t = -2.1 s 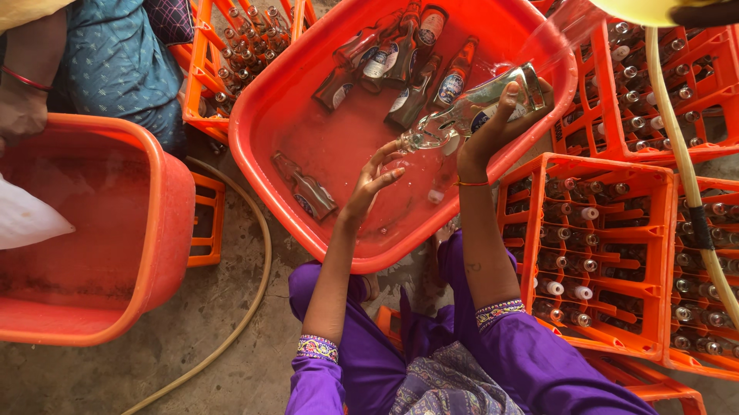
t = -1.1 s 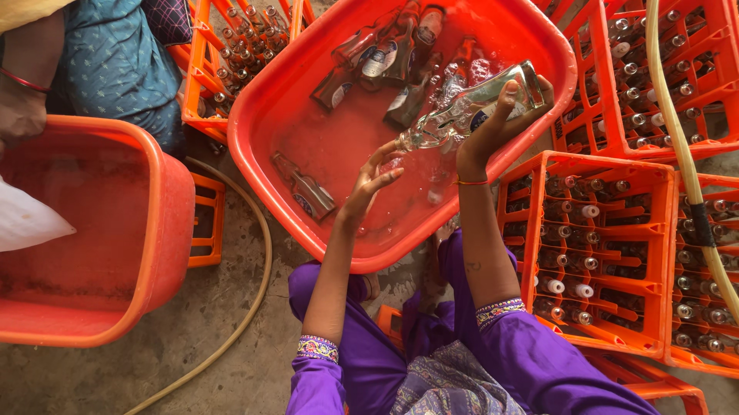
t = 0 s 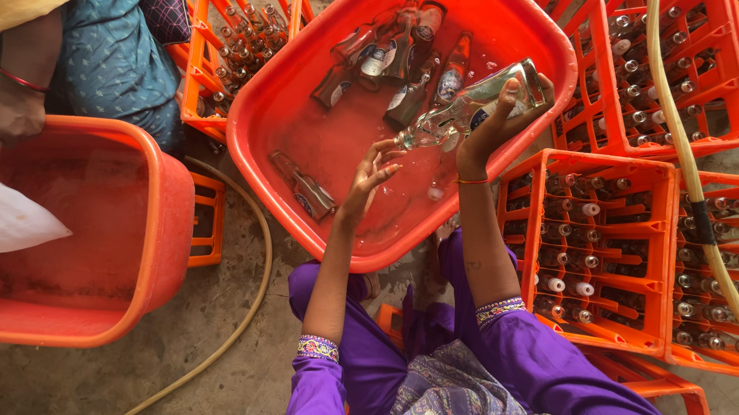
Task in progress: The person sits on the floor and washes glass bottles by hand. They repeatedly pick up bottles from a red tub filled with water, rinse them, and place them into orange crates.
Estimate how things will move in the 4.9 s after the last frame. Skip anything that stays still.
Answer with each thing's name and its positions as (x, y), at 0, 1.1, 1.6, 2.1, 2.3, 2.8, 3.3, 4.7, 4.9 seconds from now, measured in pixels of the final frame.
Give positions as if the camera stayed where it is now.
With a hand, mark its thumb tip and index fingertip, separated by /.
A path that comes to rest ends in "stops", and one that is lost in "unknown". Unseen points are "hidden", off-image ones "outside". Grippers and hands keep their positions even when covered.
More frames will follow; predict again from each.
clear glass bottle with blue label: (471, 107) (468, 104) (456, 106) (596, 199) (628, 183) (619, 205) (611, 211) hidden hidden
glass bottle with white cap: (445, 168) (445, 168) (445, 168) (445, 168) (445, 168) (445, 168) (445, 168) (445, 168) (445, 141)
left hand: (393, 170)/(397, 142) (400, 166)/(401, 141) (406, 157)/(398, 137) (566, 236)/(573, 193) (486, 188)/(484, 162) (385, 187)/(377, 174) (400, 188)/(394, 169) (397, 179)/(384, 166) (397, 173)/(383, 157)
right hand: (515, 85)/(539, 75) (480, 89)/(524, 72) (503, 106)/(507, 96) (590, 186)/(609, 170) (600, 206)/(640, 182) (615, 203)/(619, 196) (610, 201)/(619, 198) (477, 143)/(462, 125) (451, 155)/(433, 146)

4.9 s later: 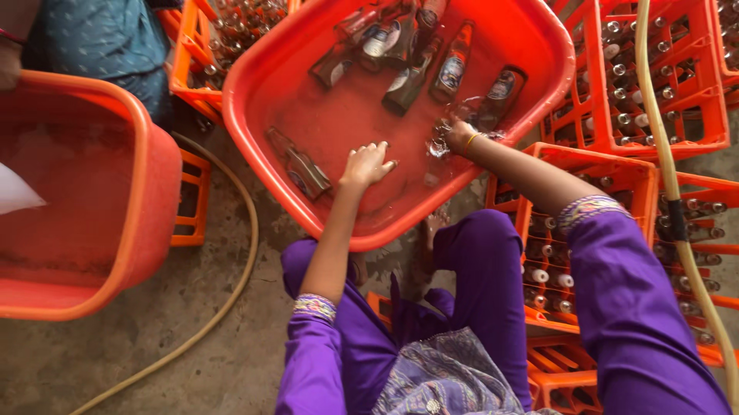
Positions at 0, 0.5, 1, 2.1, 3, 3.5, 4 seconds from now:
glass bottle with white cap: (446, 136) (431, 115) (379, 115) (428, 82) (443, 87) (454, 82) (471, 79)
left hand: (397, 164)/(383, 148) (405, 151)/(390, 120) (377, 100)/(368, 78) (381, 113)/(367, 101) (398, 118)/(399, 106) (405, 120)/(403, 107) (397, 119)/(405, 108)
right hand: (448, 152)/(431, 142) (429, 132)/(418, 98) (378, 144)/(393, 97) (446, 88)/(428, 61) (452, 82)/(436, 71) (452, 79)/(478, 59) (472, 67)/(513, 64)

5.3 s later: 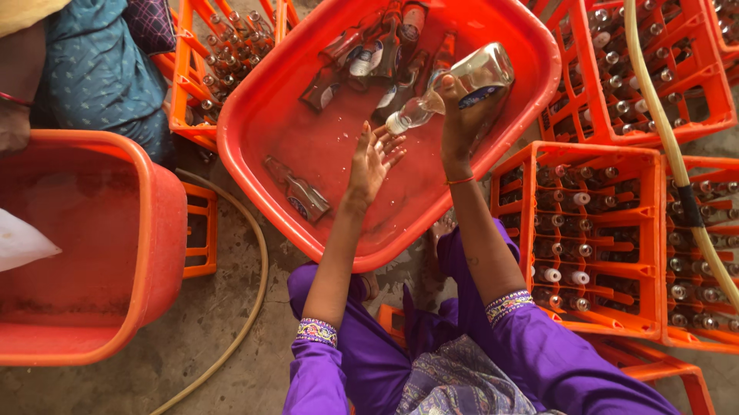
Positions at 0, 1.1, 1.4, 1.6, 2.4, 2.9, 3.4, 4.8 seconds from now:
right hand: (447, 80)/(497, 63) (447, 84)/(503, 71) (445, 84)/(505, 71) (454, 79)/(503, 65) (458, 79)/(501, 74) (463, 79)/(510, 73) (475, 80)/(493, 67) (474, 74)/(487, 65)

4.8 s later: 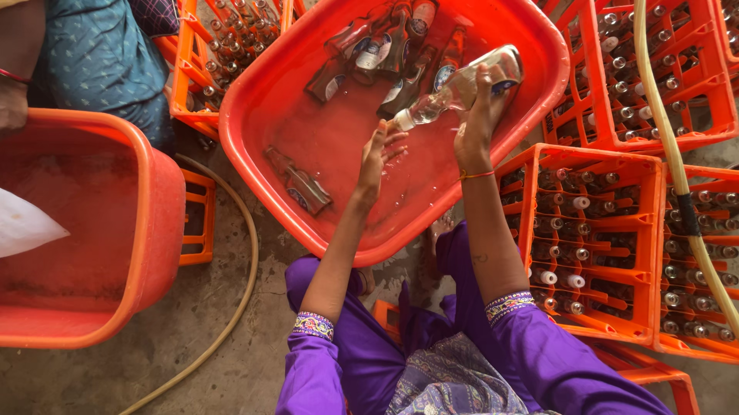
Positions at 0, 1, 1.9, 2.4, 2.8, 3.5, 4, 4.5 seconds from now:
left hand: (378, 125)/(400, 124) (355, 123)/(377, 117) (353, 122)/(376, 119) (365, 125)/(392, 122) (376, 130)/(400, 119) (368, 127)/(393, 118) (381, 130)/(411, 127) (376, 129)/(389, 119)
right hand: (483, 73)/(496, 64) (488, 74)/(507, 63) (501, 78)/(509, 73) (491, 76)/(506, 66) (486, 76)/(504, 68) (483, 77)/(505, 68) (474, 80)/(503, 70) (470, 84)/(496, 75)

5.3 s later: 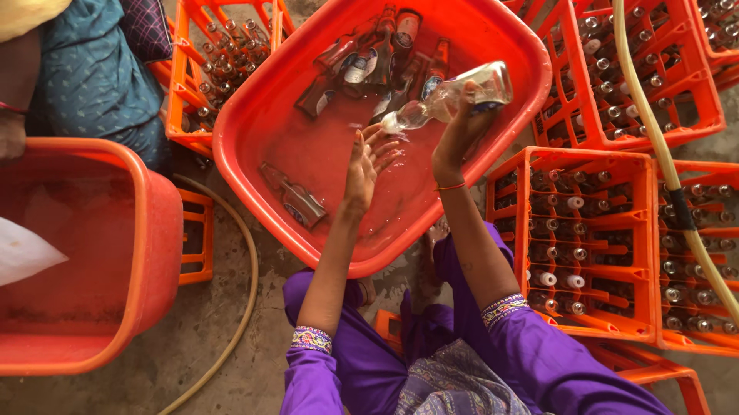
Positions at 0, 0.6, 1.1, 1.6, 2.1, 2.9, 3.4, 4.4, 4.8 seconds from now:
right hand: (464, 89)/(482, 81) (475, 86)/(491, 80) (470, 84)/(489, 78) (457, 84)/(477, 79) (456, 83)/(485, 78) (470, 87)/(483, 84) (483, 88)/(490, 81) (476, 92)/(497, 86) (463, 92)/(483, 84)

